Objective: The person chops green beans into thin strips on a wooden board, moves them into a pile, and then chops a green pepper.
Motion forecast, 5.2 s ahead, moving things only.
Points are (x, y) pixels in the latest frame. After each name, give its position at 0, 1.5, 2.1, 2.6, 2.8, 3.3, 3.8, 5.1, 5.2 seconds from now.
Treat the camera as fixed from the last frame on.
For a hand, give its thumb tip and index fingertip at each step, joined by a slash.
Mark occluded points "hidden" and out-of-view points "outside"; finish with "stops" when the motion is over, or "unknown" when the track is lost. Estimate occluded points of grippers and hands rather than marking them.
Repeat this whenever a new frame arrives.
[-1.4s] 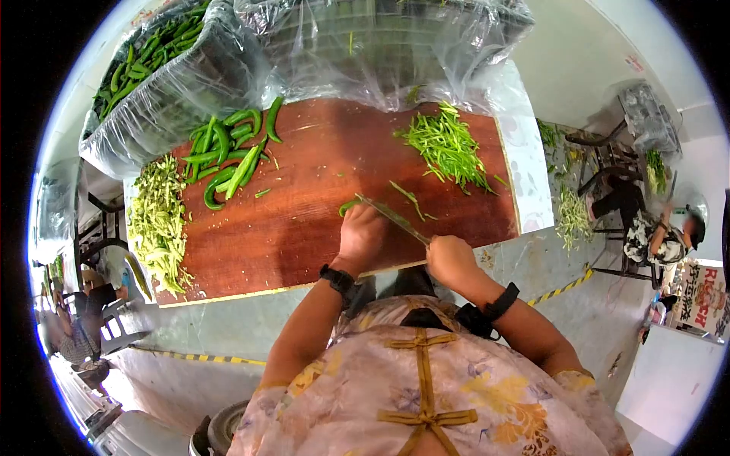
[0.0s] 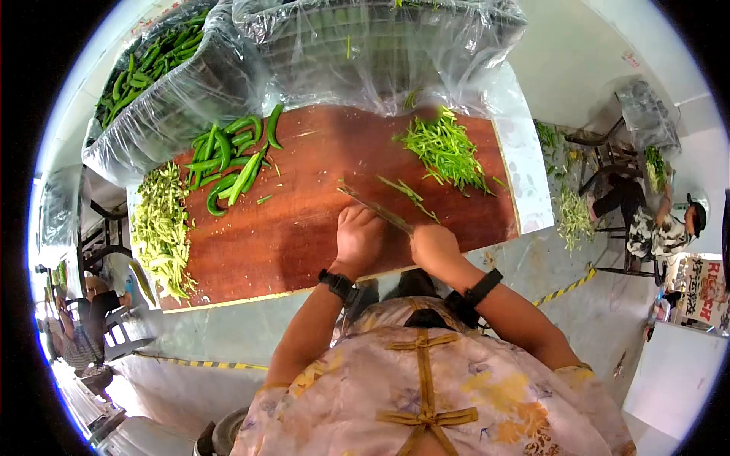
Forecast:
metal kitchen knife: (379, 210) (383, 189) (391, 213) (389, 223) (379, 211) (374, 204) (390, 224) (395, 212) (388, 222)
right hand: (412, 235)/(421, 240) (417, 227)/(419, 229) (428, 246)/(433, 250) (425, 255)/(430, 257) (416, 244)/(422, 246) (408, 232)/(413, 236) (426, 253)/(433, 256) (415, 234)/(425, 239) (419, 247)/(430, 250)

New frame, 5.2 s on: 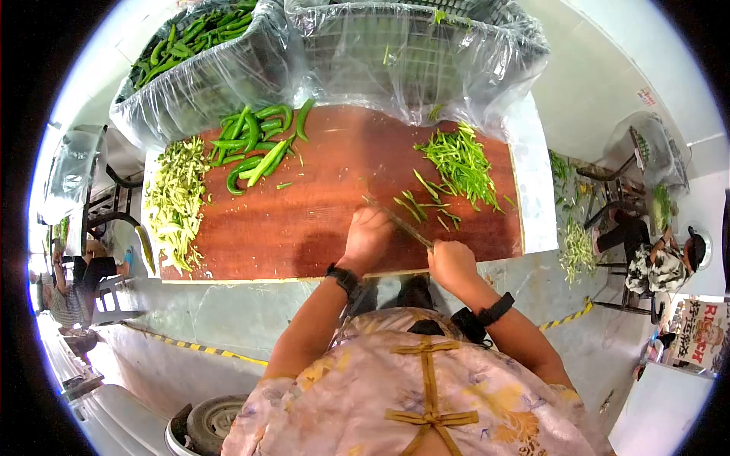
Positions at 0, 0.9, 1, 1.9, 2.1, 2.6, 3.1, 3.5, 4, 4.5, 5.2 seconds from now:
metal kitchen knife: (401, 223) (406, 195) (408, 206) (390, 189) (400, 217) (377, 198) (403, 223) (386, 204) (402, 222) (378, 200) (404, 222)
right hand: (428, 251)/(438, 255) (422, 227)/(434, 233) (430, 237)/(441, 242) (411, 220)/(423, 228) (426, 243)/(437, 249) (406, 229)/(417, 234) (429, 251)/(441, 256) (411, 234)/(424, 241) (427, 249)/(438, 255) (406, 229)/(418, 236) (429, 252)/(440, 258)

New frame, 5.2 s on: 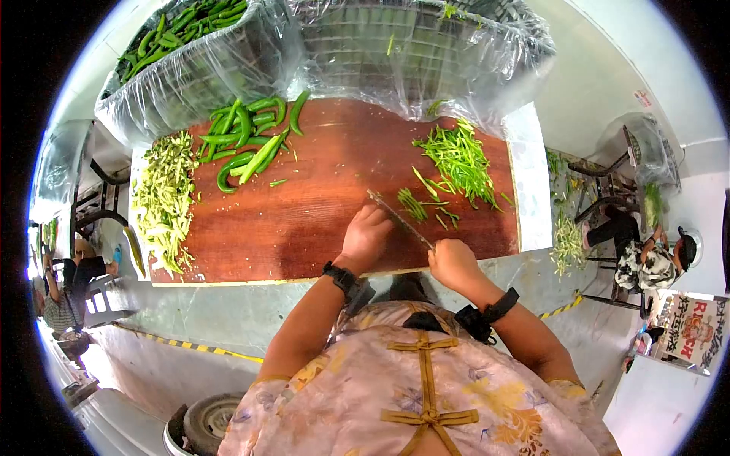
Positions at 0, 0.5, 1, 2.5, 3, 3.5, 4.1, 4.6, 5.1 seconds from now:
metal kitchen knife: (403, 221) (398, 192) (406, 226) (392, 209) (398, 210) (398, 220) (391, 214) (414, 194) (402, 223)
right hand: (428, 251)/(439, 257) (414, 226)/(424, 232) (431, 257)/(441, 262) (419, 245)/(429, 251) (427, 242)/(436, 249) (425, 254)/(435, 260) (422, 252)/(426, 257) (433, 230)/(440, 238) (431, 254)/(440, 259)

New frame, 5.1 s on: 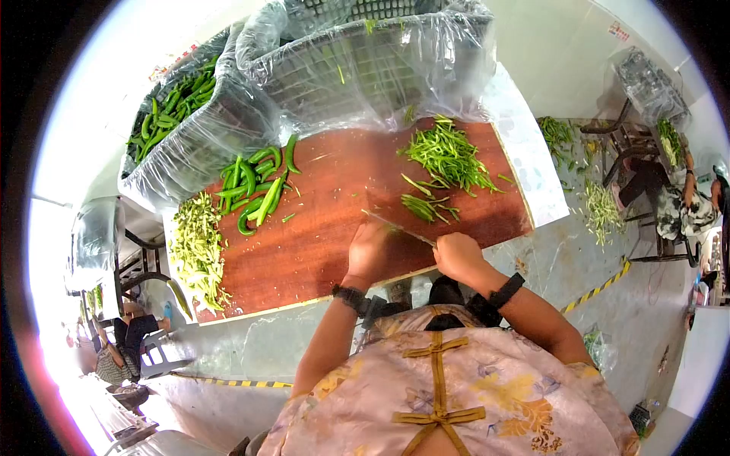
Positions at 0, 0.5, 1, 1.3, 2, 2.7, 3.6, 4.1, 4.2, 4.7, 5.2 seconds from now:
metal kitchen knife: (400, 228) (402, 227) (398, 230) (394, 228) (399, 210) (380, 221) (410, 223) (401, 229) (401, 228) (372, 211) (404, 239)
left hand: (385, 235)/(391, 225) (389, 234)/(392, 224) (391, 232)/(394, 226) (391, 232)/(394, 226) (388, 232)/(390, 225) (385, 235)/(387, 229) (391, 233)/(392, 227) (391, 232)/(390, 230) (390, 232)/(390, 231) (385, 233)/(387, 233) (356, 237)/(360, 231)
right hand: (435, 250)/(446, 254) (436, 251)/(448, 254) (434, 253)/(445, 256) (430, 253)/(439, 255) (429, 239)/(439, 244) (416, 248)/(425, 251) (434, 251)/(445, 254) (431, 259)/(443, 263) (429, 259)/(441, 262) (407, 242)/(414, 243) (436, 262)/(443, 244)

